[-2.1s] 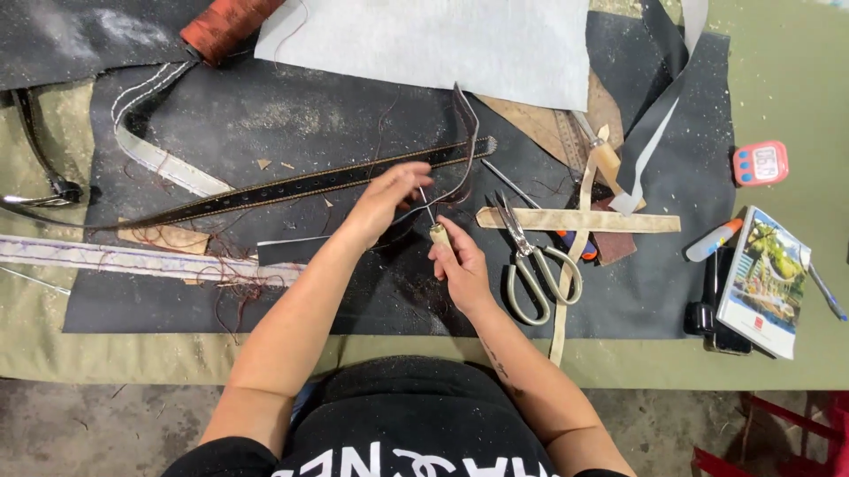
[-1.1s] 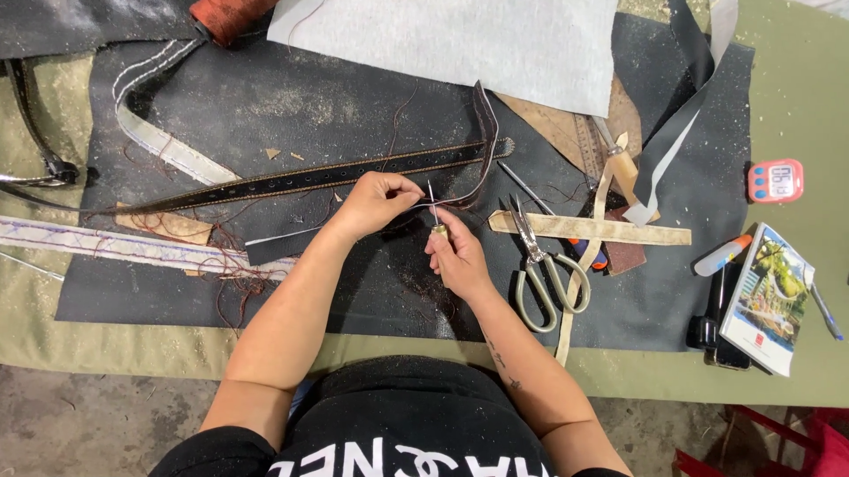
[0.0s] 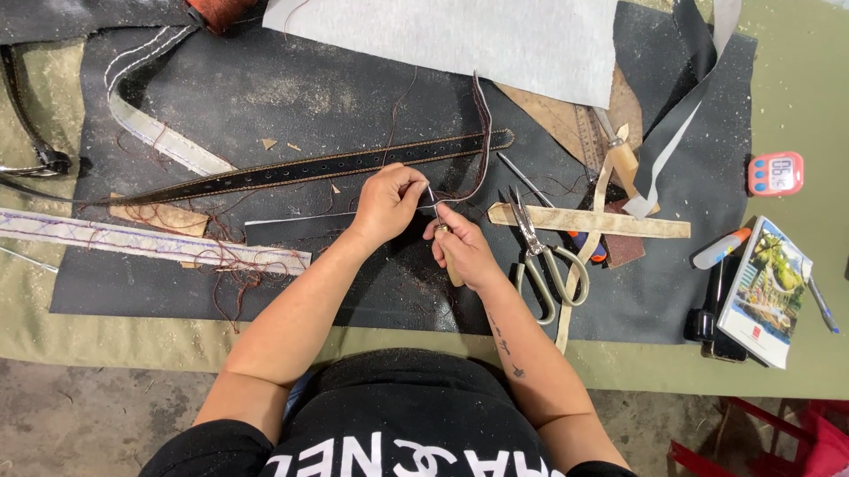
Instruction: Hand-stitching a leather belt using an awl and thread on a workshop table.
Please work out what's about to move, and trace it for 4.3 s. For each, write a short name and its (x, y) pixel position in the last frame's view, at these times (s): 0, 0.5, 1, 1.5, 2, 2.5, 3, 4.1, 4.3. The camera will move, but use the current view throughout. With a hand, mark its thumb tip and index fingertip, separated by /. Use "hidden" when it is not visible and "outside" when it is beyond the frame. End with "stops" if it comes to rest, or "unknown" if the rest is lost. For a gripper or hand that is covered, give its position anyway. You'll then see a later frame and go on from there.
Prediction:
left hand: (421, 183)/(426, 185) (420, 181)/(426, 183) (427, 188)/(432, 177) (433, 194)/(438, 187) (427, 187)/(432, 188) (428, 187)/(429, 184) (408, 170)/(410, 164) (428, 185)/(432, 185) (425, 183)/(430, 184)

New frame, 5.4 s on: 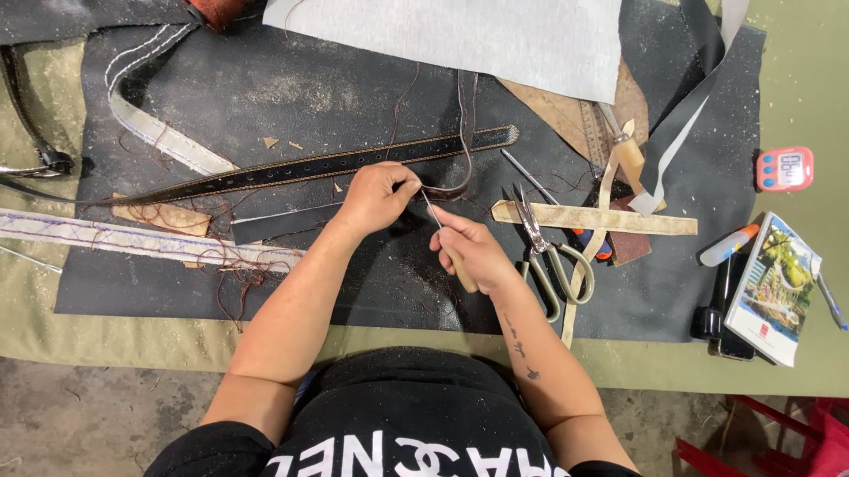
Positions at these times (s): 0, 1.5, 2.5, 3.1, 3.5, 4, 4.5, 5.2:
dark leather strap with pale edge: (424, 189) (433, 185) (431, 182) (434, 182) (435, 185) (436, 184) (442, 198) (441, 183)
left hand: (411, 180)/(418, 187) (418, 182)/(426, 182) (413, 180)/(420, 181) (419, 177)/(432, 174) (425, 181)/(434, 174) (418, 174)/(427, 170) (437, 207)/(440, 193) (430, 185)/(436, 179)
right hand: (443, 235)/(432, 208) (443, 232)/(439, 207) (440, 230)/(442, 205) (439, 230)/(441, 205) (440, 229)/(443, 205) (446, 228)/(446, 206) (451, 225)/(454, 201) (450, 229)/(461, 196)

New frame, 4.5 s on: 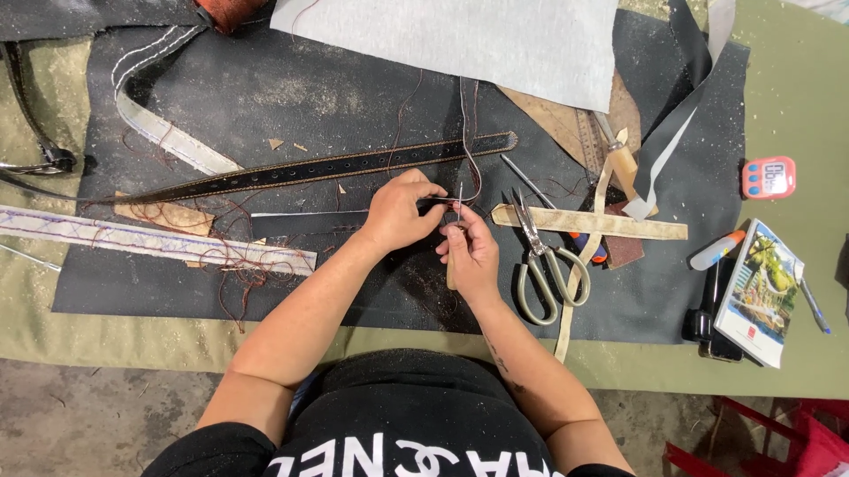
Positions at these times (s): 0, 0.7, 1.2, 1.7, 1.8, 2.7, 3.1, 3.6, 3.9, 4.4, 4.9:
wooden-handled stitching awl: (458, 231) (453, 234) (453, 241) (458, 239) (460, 240) (466, 241) (470, 250) (498, 254) (465, 297) stops
reddish-brown stitching thread: (398, 133) (399, 133) (399, 133) (438, 202) (439, 202) (437, 209) (444, 208) (448, 202) (450, 201) (439, 223) (440, 204)
left hand: (441, 210)/(443, 196) (434, 188)/(440, 182) (436, 190)/(438, 186) (431, 193)/(434, 194) (430, 195)/(434, 197) (428, 198)/(433, 202) (427, 196)/(434, 200) (426, 186)/(432, 191) stops
right hand: (454, 228)/(457, 204) (453, 231)/(463, 200) (452, 234)/(456, 204) (455, 239)/(451, 213) (455, 239)/(451, 215) (457, 240)/(450, 219) (464, 243)/(456, 217) (485, 250)/(475, 236) (449, 223)/(464, 205) (508, 216)/(506, 225) (414, 237)/(432, 217)

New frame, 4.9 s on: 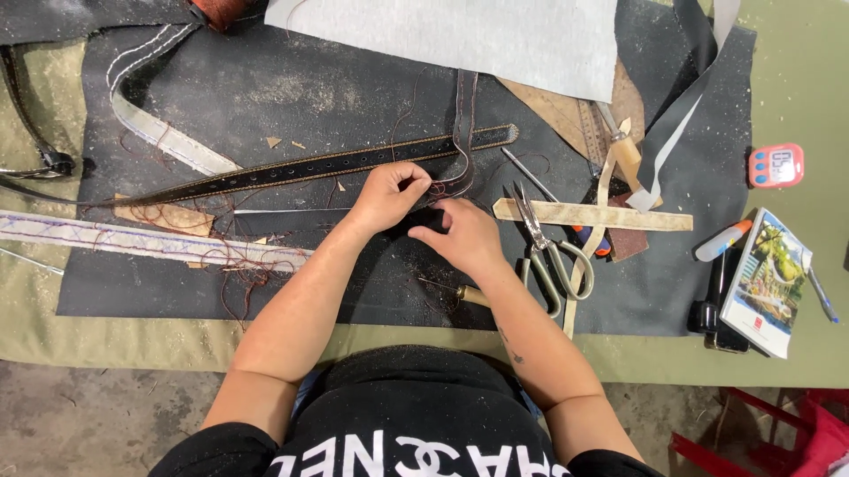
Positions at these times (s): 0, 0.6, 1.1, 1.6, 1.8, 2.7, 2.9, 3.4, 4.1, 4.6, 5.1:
dark leather strap with pale edge: (436, 188) (426, 183) (426, 177) (433, 208) (434, 218) (429, 222) (430, 217) (431, 214) (435, 212) (445, 191) (429, 187)
reddish-brown stitching thread: (440, 199) (458, 196) (476, 190) (420, 225) (413, 208) (422, 224) (422, 216) (415, 194) (429, 221) stops
left hand: (425, 180)/(431, 185) (414, 166)/(422, 173) (409, 166)/(414, 175) (429, 180)/(434, 183) (420, 171)/(426, 174) (417, 218)/(420, 220) (415, 206)/(420, 210) (397, 172)/(404, 176) (425, 188)/(427, 191) (433, 194)/(442, 197) (425, 173)/(436, 180)
right hand: (415, 232)/(433, 212) (551, 252)/(551, 259) (770, 252)/(754, 247) (448, 191)/(447, 174) (451, 210)/(450, 176) (446, 217)/(438, 215) (446, 216)/(439, 215) (449, 215)/(442, 214) (449, 211)/(441, 209) (467, 189)/(469, 168) (430, 207)/(449, 184)

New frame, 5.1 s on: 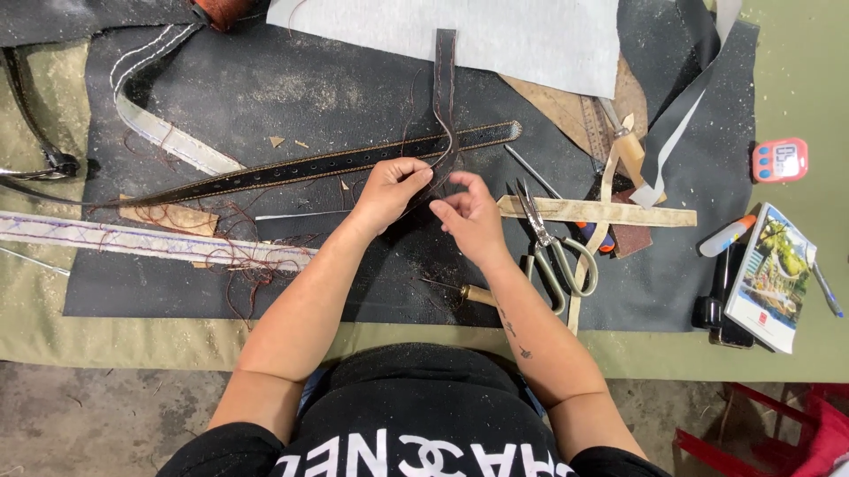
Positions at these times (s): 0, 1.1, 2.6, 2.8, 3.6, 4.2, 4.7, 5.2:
dark leather strap with pale edge: (432, 183) (431, 176) (430, 195) (432, 204) (448, 213) (448, 212) (447, 206) (437, 208)
reddish-brown stitching thread: (421, 217) hidden hidden hidden (360, 215) (353, 216) (342, 218) (342, 218)
left hand: (428, 169)/(439, 176) (430, 175)/(429, 183) (427, 183)/(430, 187) (430, 191)/(433, 193) (243, 209)/(248, 207) unknown
right hand: (433, 203)/(452, 179) (407, 217)/(430, 244) (583, 221)/(602, 201) (483, 225)/(510, 178) (450, 218)/(446, 211) (450, 217)/(451, 208) (453, 209)/(450, 203) (457, 206)/(452, 199)

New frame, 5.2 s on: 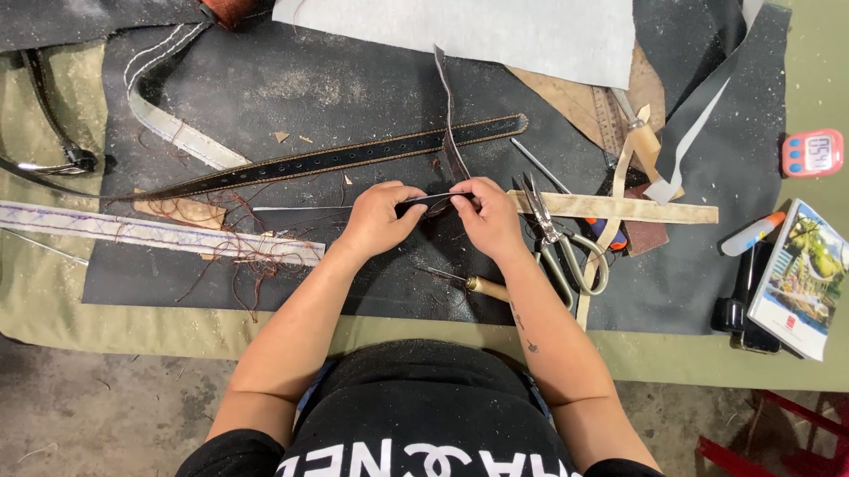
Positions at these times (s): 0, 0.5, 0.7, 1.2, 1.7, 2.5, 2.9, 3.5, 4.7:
wooden-handled stitching awl: (475, 284) (475, 284) (475, 284) (475, 284) (472, 287) (470, 277) (455, 236) stops
dark leather strap with pale edge: (438, 199) (443, 198) (434, 197) (428, 198) (423, 190) (423, 200) (425, 195) stops
left hand: (420, 205)/(424, 196) (424, 207)/(429, 202) (417, 204)/(422, 199) (416, 203)/(417, 193) (409, 191)/(415, 195) (410, 206)/(414, 203) (409, 201)/(416, 198) (405, 192)/(411, 192) (406, 192)/(413, 192)
right hand: (459, 197)/(453, 190) (455, 199)/(459, 167) (462, 212)/(466, 185) (456, 281)/(465, 262) (445, 262)/(452, 248) (466, 288)/(471, 274) (456, 241)/(446, 231) stops

